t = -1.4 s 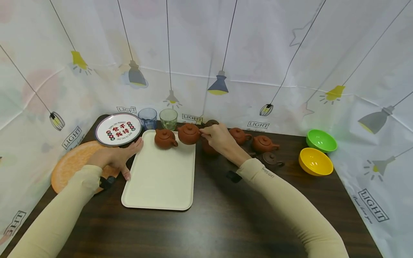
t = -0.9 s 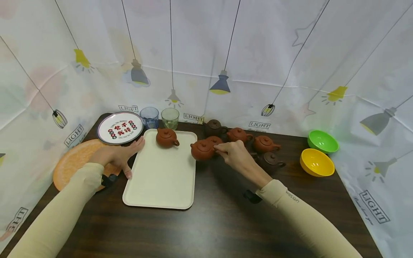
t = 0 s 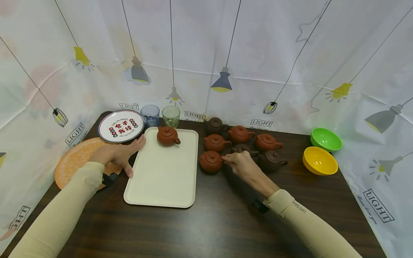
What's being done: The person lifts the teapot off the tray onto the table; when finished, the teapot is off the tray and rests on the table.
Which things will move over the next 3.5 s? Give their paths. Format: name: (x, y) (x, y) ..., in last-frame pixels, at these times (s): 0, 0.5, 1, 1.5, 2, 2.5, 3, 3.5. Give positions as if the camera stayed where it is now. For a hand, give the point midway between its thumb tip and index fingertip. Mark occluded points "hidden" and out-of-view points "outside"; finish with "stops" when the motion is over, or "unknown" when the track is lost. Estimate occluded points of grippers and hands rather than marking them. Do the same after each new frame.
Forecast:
reddish-brown clay teapot: (168, 136) (168, 136) (168, 136) (168, 136) (168, 136) (167, 136) (176, 137) (201, 140)
right hand: (230, 158) (228, 156) (212, 145) (188, 142) (184, 143) (183, 142) (194, 140) (222, 139)

